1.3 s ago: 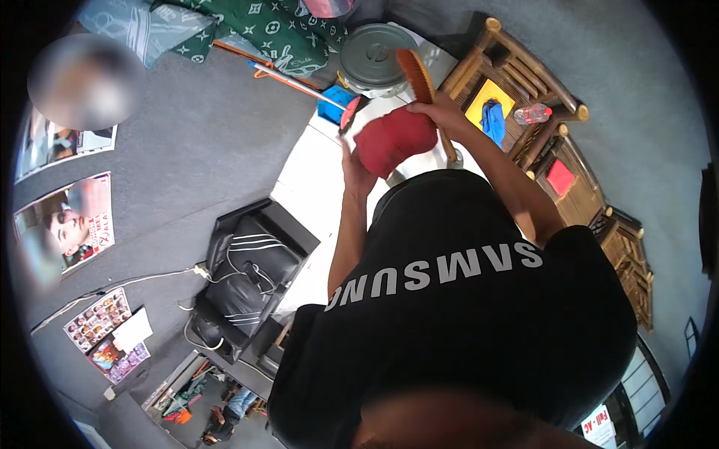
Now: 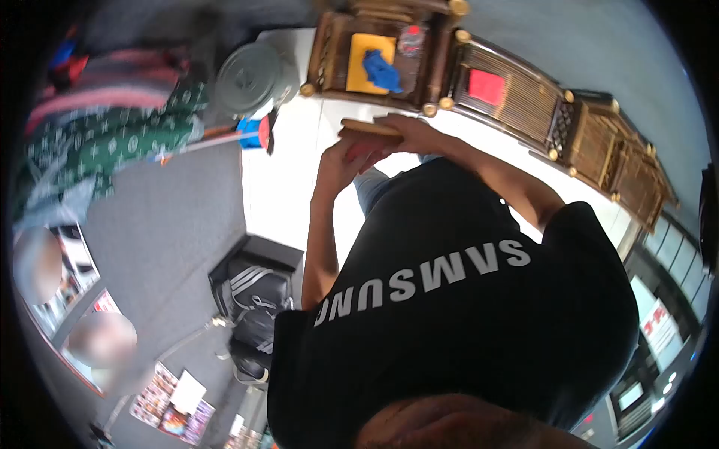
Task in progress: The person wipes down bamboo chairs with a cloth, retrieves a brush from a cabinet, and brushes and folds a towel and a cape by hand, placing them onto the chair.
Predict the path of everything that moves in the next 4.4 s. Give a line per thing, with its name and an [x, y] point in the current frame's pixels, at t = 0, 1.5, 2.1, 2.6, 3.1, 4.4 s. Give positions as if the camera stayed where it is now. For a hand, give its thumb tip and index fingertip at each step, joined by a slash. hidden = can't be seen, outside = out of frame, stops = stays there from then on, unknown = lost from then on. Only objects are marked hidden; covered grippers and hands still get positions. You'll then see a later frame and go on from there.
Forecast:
wooden brush: [373, 130] [513, 117] [500, 135] [441, 130] hidden hidden
red towel: [365, 149] [489, 87] stops
left hand: [366, 153]/[363, 139] [473, 126]/[469, 113] [428, 186]/[424, 183] [343, 190]/[341, 187] [254, 158]/[253, 154] unknown
right hand: [387, 151]/[377, 122] [511, 130]/[515, 126] [500, 153]/[506, 147] [445, 148]/[452, 145] [417, 119]/[419, 102] [372, 95]/[384, 93]

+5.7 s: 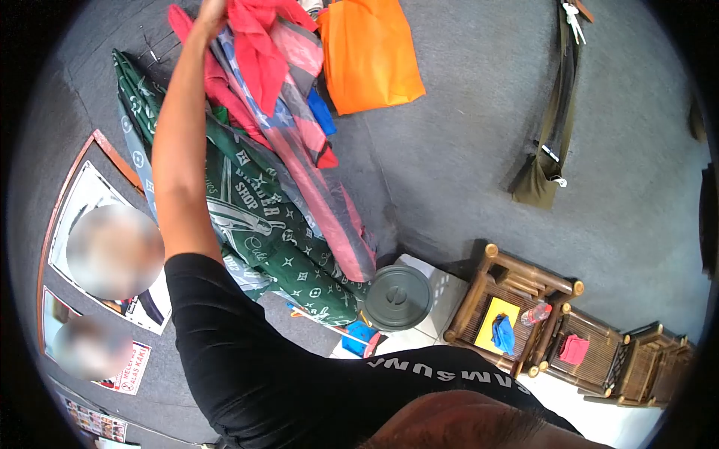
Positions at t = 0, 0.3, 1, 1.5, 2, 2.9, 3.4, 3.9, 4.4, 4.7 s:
wooden brush: hidden [520, 355] [462, 279] [474, 334] [468, 400] [488, 383] [438, 437] [423, 416] [477, 400] [437, 433]
red towel: [258, 47] [338, 121] [416, 314] [434, 382] [413, 416] [443, 426] outside [423, 443] [425, 443] [393, 443]
left hand: outside [329, 47]/[331, 34] [377, 295]/[374, 292] [430, 368]/[436, 364] [424, 418]/[432, 404] [445, 445]/[437, 446] outside outside outside outside/[398, 445]
right hand: [506, 365]/[513, 364] [509, 358]/[518, 356] [446, 303]/[448, 294] [477, 345]/[480, 333] [465, 406]/[457, 396] [486, 384]/[489, 375] [447, 439]/[437, 437] [443, 424]/[439, 413] [476, 420]/[473, 406] outside/[433, 435]

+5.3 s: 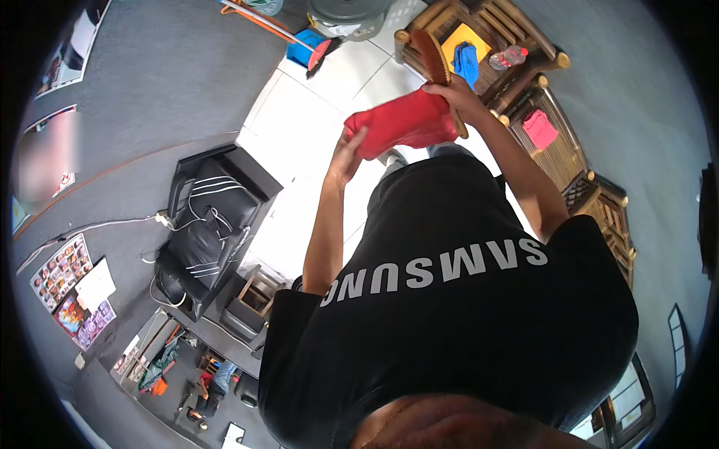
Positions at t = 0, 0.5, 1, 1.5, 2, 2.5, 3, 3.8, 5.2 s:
wooden brush: [436, 67] [488, 119] [568, 133] [568, 181] [584, 194] [599, 171] [572, 172] [574, 149] [561, 159]
red towel: [401, 123] [435, 137] [510, 148] [527, 172] [546, 168] [566, 147] [555, 134] [543, 128] [555, 139]
left hand: [360, 128]/[363, 118] [393, 150]/[378, 140] [477, 127]/[470, 109] [502, 170]/[507, 158] [526, 150]/[525, 146] [563, 129]/[560, 124] [536, 132]/[536, 128] [545, 105]/[540, 99] [557, 139]/[547, 138]
right hand: [428, 88]/[428, 82] [474, 139]/[483, 131] [555, 144]/[556, 138] [558, 186]/[559, 182] [572, 193]/[572, 195] [590, 168]/[590, 169] [564, 171]/[565, 173] [566, 144]/[566, 147] [556, 153]/[554, 153]

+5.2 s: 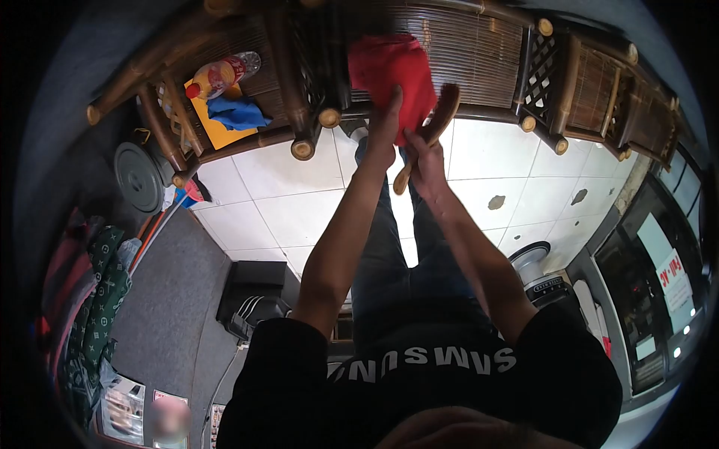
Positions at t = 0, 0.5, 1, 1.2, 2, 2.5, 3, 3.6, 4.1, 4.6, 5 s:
wooden brush: [436, 121] [452, 123] [441, 78] [427, 58] [456, 152] [403, 164] [429, 214] [426, 250] [322, 257] [254, 211] [210, 187]
red towel: [402, 81] [427, 80] [384, 59] stops
left hand: [396, 93]/[391, 92] [403, 95]/[398, 75] [374, 73]/[358, 69] [378, 69]/[360, 66] [387, 95]/[389, 68] [338, 250]/[336, 247] [337, 291]/[340, 286] [308, 297]/[308, 290] [272, 309]/[275, 305] [244, 309]/[246, 306] [118, 396]/[114, 393]
right hand: [413, 129]/[416, 119] [428, 124]/[428, 118] [417, 87]/[426, 84] [409, 72]/[420, 69] [450, 168]/[458, 163] [400, 195]/[410, 182] [429, 237]/[440, 219] [423, 267]/[433, 253] [331, 271]/[339, 259] [262, 225]/[273, 212] [207, 197]/[218, 182]

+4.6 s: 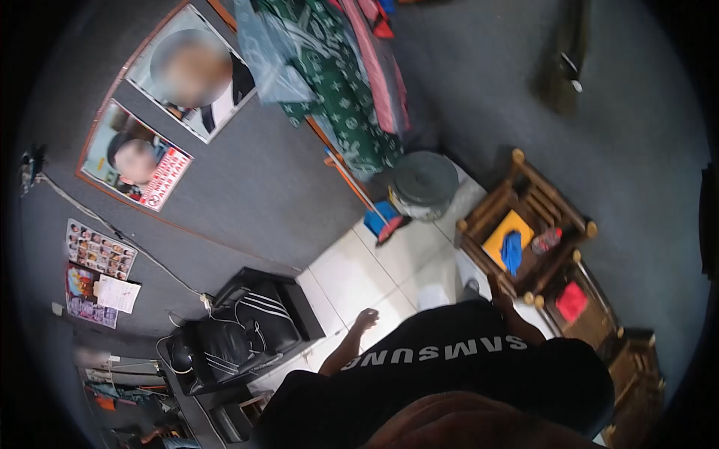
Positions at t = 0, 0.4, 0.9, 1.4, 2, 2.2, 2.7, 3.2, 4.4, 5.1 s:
wooden brush: [495, 290] [504, 256] hidden hidden [510, 269] [507, 256] [443, 170] [396, 234] [412, 243] [476, 222]
green patterned barber cape: [320, 84] [320, 84] [315, 64] [302, 55] [291, 90] [288, 111] [306, 184] [331, 220] [335, 275] [402, 282]
left hand: [377, 312]/[377, 312] [318, 92]/[316, 88] outside unknown
right hand: [490, 299]/[497, 302] [501, 256]/[505, 260] [509, 277]/[512, 280] [507, 283]/[510, 282] [502, 276]/[507, 271] [502, 265]/[507, 266] [455, 176]/[455, 180] [405, 245]/[404, 242] [409, 270]/[414, 256] [467, 244]/[477, 233]

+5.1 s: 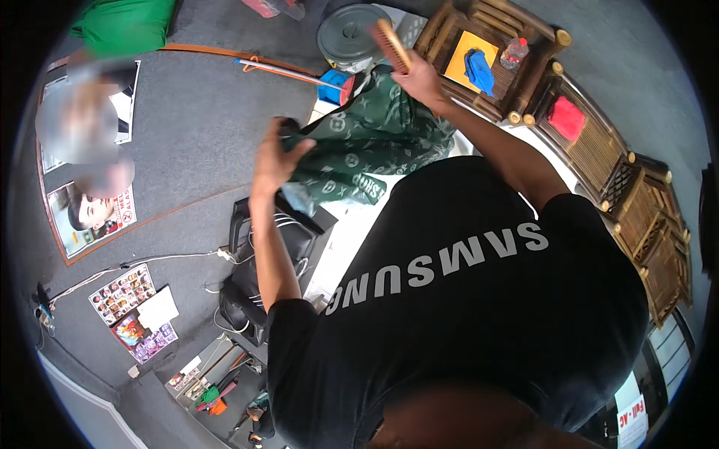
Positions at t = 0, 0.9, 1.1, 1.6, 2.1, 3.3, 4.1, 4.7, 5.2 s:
wooden brush: [393, 49] [448, 17] [449, 6] [316, 8] [381, 26] [388, 131] [472, 129] [472, 79] [463, 62]
green patterned barber cape: [365, 140] [375, 118] [373, 110] [378, 105] [362, 107] [310, 110] [295, 125] [347, 87] [382, 82]
left hand: [308, 141]/[292, 125] [245, 136]/[244, 140] [236, 135]/[235, 140] [341, 95]/[322, 79] [261, 74]/[291, 67] [166, 102]/[189, 79] [188, 128]/[212, 124] [270, 102]/[275, 116] [330, 107]/[330, 119]
right hand: [393, 76]/[400, 61] [442, 37]/[445, 19] [441, 17]/outside [342, 37]/[335, 11] [376, 48]/[403, 31] [402, 140]/[406, 127] [477, 144]/[483, 141] [474, 91]/[478, 91] [469, 74]/[475, 75]

